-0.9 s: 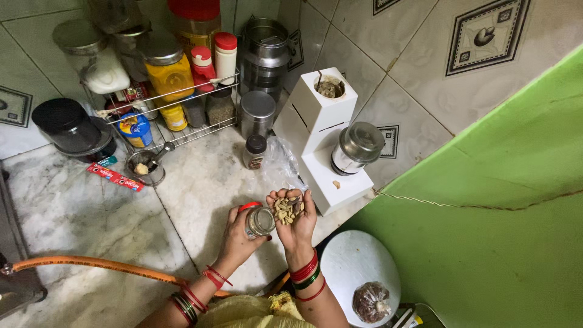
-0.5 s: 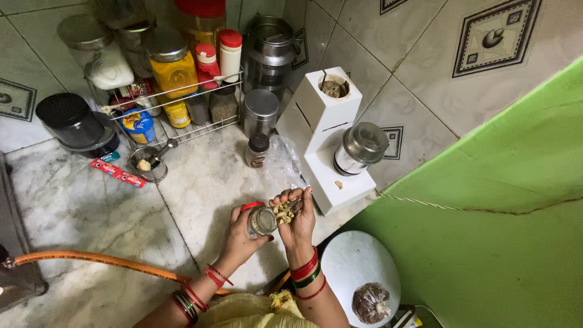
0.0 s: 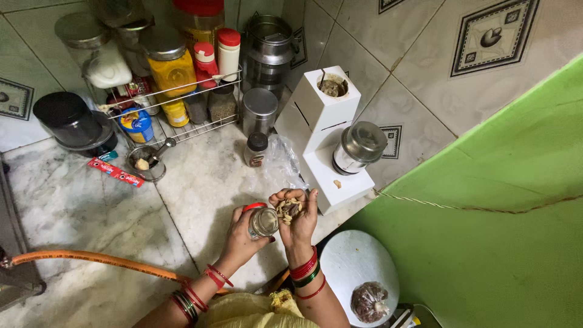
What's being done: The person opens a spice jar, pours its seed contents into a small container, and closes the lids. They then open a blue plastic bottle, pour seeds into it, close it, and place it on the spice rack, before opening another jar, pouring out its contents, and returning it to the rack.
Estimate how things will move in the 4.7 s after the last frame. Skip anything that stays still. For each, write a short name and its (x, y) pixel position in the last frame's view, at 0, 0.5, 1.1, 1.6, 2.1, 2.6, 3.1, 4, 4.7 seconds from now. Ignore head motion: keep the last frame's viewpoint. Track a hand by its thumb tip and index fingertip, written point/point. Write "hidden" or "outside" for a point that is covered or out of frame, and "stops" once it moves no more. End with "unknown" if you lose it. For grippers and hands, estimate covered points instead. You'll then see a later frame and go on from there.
small glass spice jar: (262, 222) (265, 224) (265, 224) (264, 228) (266, 221) (263, 249) (244, 209) (188, 131) (178, 130)
small red jar lid: (254, 207) (256, 208) (258, 208) (258, 206) (275, 203) (272, 217) (256, 204) (205, 132) (177, 120)
handful of cardamom pods: (289, 210) (289, 213) (275, 222) (263, 229) hidden hidden hidden hidden hidden
left hand: (271, 239)/(259, 207) (273, 240)/(262, 208) (274, 241)/(263, 208) (272, 239)/(260, 207) (277, 238)/(271, 219) (258, 246)/(278, 247) (251, 222)/(238, 197) (208, 216)/(193, 197) (212, 214)/(198, 199)
right hand: (317, 191)/(290, 198) (318, 193)/(297, 202) (325, 201)/(280, 201) (270, 202)/(269, 193) (289, 206)/(280, 194) (287, 225)/(270, 217) (241, 220)/(249, 186) (194, 140)/(205, 122) (182, 131)/(189, 117)

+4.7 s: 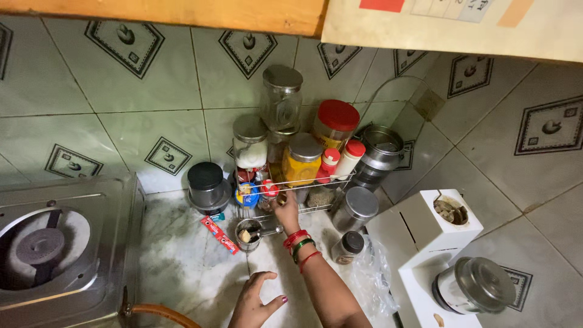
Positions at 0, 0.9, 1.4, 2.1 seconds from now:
small glass spice jar: (268, 198) (278, 202) (286, 205) (266, 187)
small red jar lid: (270, 189) (279, 196) (283, 198) (263, 181)
left hand: (282, 298)/(273, 276) (230, 212)/(229, 207) (241, 196)/(239, 202) (242, 201)/(235, 198)
right hand: (271, 199)/(280, 187) (269, 199)/(285, 191) (274, 205)/(289, 198) (258, 192)/(266, 183)

